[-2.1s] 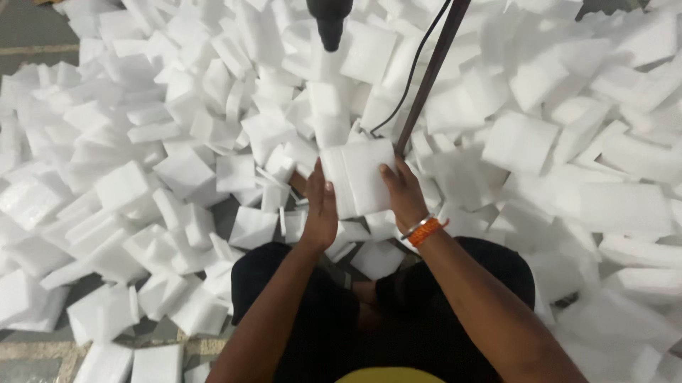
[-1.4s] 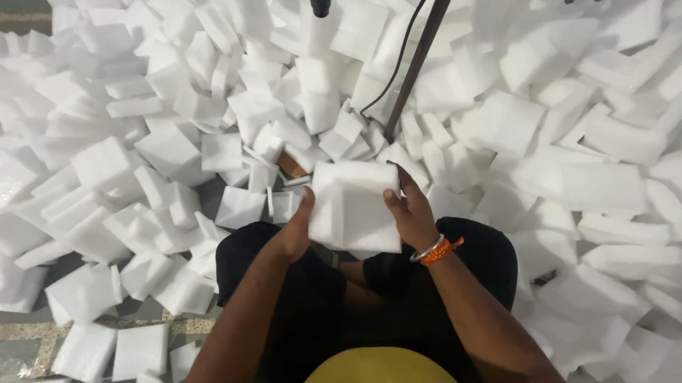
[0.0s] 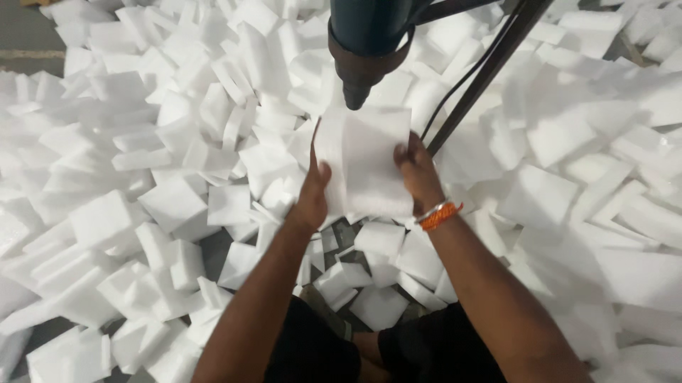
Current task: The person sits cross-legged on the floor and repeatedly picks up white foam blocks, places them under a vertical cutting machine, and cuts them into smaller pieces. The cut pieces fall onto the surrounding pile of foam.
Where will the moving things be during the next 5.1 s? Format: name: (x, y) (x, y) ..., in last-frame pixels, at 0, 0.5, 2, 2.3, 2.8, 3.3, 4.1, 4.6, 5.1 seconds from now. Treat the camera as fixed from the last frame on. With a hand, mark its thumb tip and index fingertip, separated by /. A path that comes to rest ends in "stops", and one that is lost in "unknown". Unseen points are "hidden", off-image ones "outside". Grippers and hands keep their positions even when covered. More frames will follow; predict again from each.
white foam corner block: (364, 162) (345, 287) hidden hidden hidden hidden hidden hidden hidden
white foam square slab: hidden hidden (386, 259) (378, 268) (354, 259) (359, 274) (361, 284) (370, 308) (364, 305)
white L-shaped foam piece: hidden hidden hidden hidden hidden outside (610, 368) (572, 354) (584, 348)
left hand: (326, 158)/(325, 125) (330, 314)/(303, 273) (376, 293)/(385, 264) (366, 292)/(377, 264) (353, 280)/(338, 264) (358, 297)/(350, 273) (363, 308)/(350, 280) (370, 316)/(354, 283) (366, 315)/(349, 284)
right hand: (397, 148)/(394, 132) (380, 269)/(383, 245) outside/(371, 372) outside/(362, 382) (479, 321)/(483, 307) outside outside/(681, 369) outside/(580, 369) (560, 361)/(608, 346)

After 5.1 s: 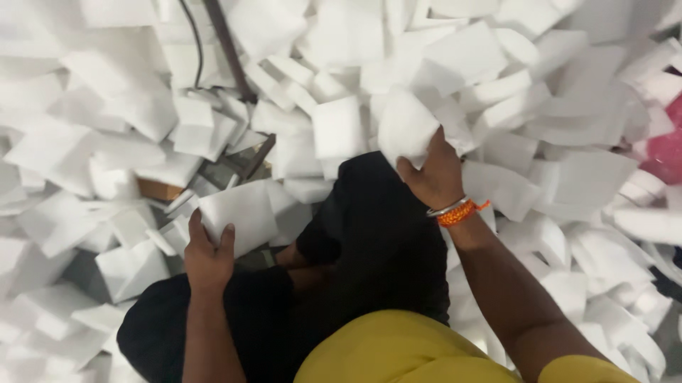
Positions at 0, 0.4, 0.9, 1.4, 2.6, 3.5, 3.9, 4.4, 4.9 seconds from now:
white foam square slab: (238, 217) (211, 211) (231, 225) hidden (256, 232) (256, 232) (256, 232) (227, 218) (203, 246)
white L-shaped foam piece: (408, 130) (305, 185) (248, 226) (223, 231) outside (202, 252) (223, 167) (246, 173) (222, 240)
left hand: (231, 228)/(197, 212) (201, 232)/(160, 223) (226, 243)/(189, 235) (185, 302)/(182, 232) outside (134, 257)/(175, 227) (195, 231)/(185, 213) (197, 239)/(162, 226) (165, 276)/(167, 231)
right hand: (396, 154)/(424, 115) (328, 196)/(337, 146) (293, 249)/(274, 251) (252, 267)/(239, 254) outside (235, 268)/(195, 196) (247, 195)/(242, 149) (255, 182)/(256, 149) (239, 243)/(240, 196)

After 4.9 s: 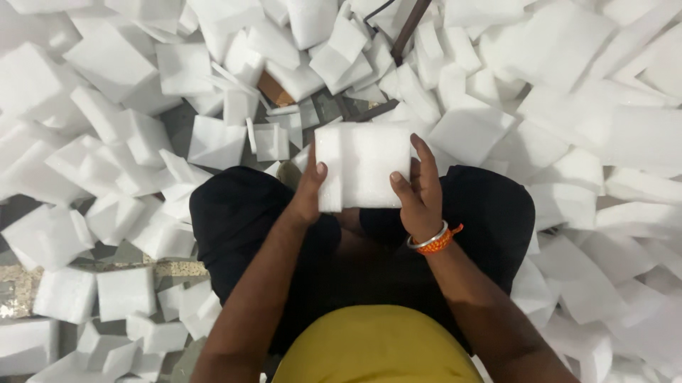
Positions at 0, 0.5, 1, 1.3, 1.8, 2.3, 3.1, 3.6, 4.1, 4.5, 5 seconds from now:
white foam square slab: (329, 168) (334, 167) (324, 32) outside outside (329, 87) (336, 111) outside outside outside (338, 89)
white L-shaped foam piece: (377, 165) (379, 158) outside outside outside (379, 74) (389, 101) outside outside outside (387, 78)
left hand: (326, 164)/(328, 136) (334, 154)/(336, 124) outside outside outside (318, 55)/(330, 42) (343, 111)/(324, 71) outside outside outside (360, 146)/(319, 63)
right hand: (394, 174)/(414, 138) (401, 162)/(414, 127) outside outside outside (395, 67)/(394, 43) (410, 106)/(423, 63) outside outside outside (417, 69)/(399, 59)

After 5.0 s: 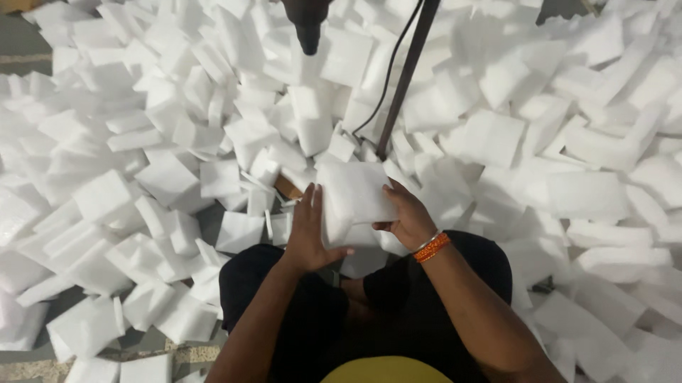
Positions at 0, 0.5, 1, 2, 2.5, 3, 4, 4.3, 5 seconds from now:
white foam square slab: (331, 202) (325, 198) (297, 101) (289, 142) (246, 262) hidden hidden hidden hidden
white L-shaped foam piece: (368, 194) (364, 194) (340, 96) (331, 141) (296, 254) hidden hidden hidden hidden
left hand: (349, 248)/(313, 187) (311, 193)/(319, 187) (294, 81)/(300, 78) (287, 147)/(277, 115) (260, 262)/(236, 246) outside (184, 280)/(158, 270) (186, 295)/(159, 284) (243, 248)/(225, 228)
right hand: (388, 187)/(376, 179) (372, 176)/(376, 151) (353, 77)/(347, 71) (347, 119)/(346, 103) (326, 226)/(328, 205) (349, 201)/(346, 198) (368, 265)/(367, 256) (351, 287)/(354, 274) (436, 219)/(444, 208)

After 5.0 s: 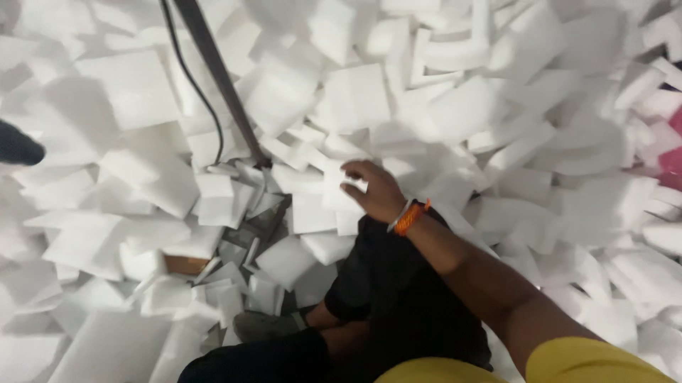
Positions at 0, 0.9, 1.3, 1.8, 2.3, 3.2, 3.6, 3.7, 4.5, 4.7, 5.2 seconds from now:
white foam square slab: hidden (254, 266) (246, 269) (246, 271) (240, 282) (223, 272) (156, 217) (101, 175) (118, 191) (140, 214) (201, 294)
white L-shaped foam piece: (453, 48) (453, 48) (453, 14) (403, 129) (173, 376) (120, 315) (18, 238) outside (44, 205) (100, 237) (196, 336)
left hand: (168, 342)/(131, 336) (245, 287)/(232, 282) (238, 290)/(223, 283) (237, 292)/(216, 283) (228, 296)/(231, 279) (215, 268)/(199, 247) (133, 215)/(144, 188) (75, 178)/(85, 150) (87, 194)/(75, 168) (115, 215)/(102, 191) (256, 317)/(173, 281)
right hand: (343, 187)/(343, 170) (425, 68)/(424, 61) (422, 79)/(423, 74) (370, 150)/(370, 122) (274, 268)/(273, 222) (260, 234)/(258, 205) (198, 160)/(191, 143) (154, 117)/(141, 100) (150, 140)/(146, 112) (179, 166)/(177, 138) (242, 211)/(234, 215)

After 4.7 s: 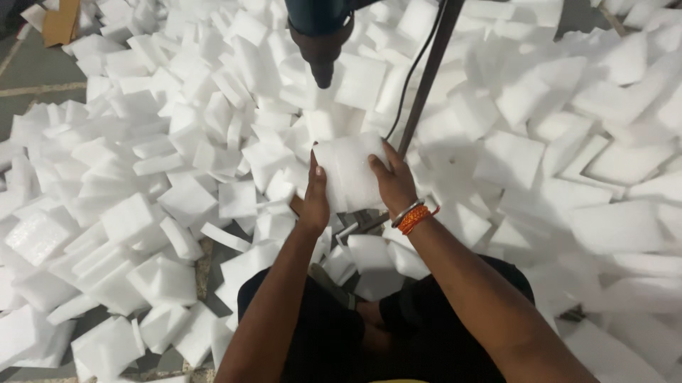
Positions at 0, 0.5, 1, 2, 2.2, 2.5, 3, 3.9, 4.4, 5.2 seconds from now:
white foam square slab: (327, 177) (329, 254) (333, 237) (315, 97) (311, 83) (323, 117) (330, 168) (339, 233) (317, 182) (317, 105)
white L-shaped foam piece: (362, 171) (368, 248) (370, 233) (356, 96) (353, 86) (361, 109) (369, 162) (380, 237) (358, 167) (346, 96)
left hand: (320, 168)/(314, 149) (355, 300)/(316, 233) (337, 243)/(320, 213) (303, 83)/(297, 60) (291, 65)/(305, 54) (306, 108)/(309, 89) (319, 171)/(311, 141) (319, 231)/(342, 233) (311, 167)/(314, 159) (293, 75)/(298, 81)
right hand: (371, 161)/(378, 142) (389, 217)/(375, 217) (382, 232)/(390, 207) (368, 75)/(375, 56) (363, 61)/(373, 38) (368, 105)/(381, 84) (374, 163)/(388, 140) (395, 223)/(405, 191) (390, 155)/(383, 141) (358, 80)/(369, 71)

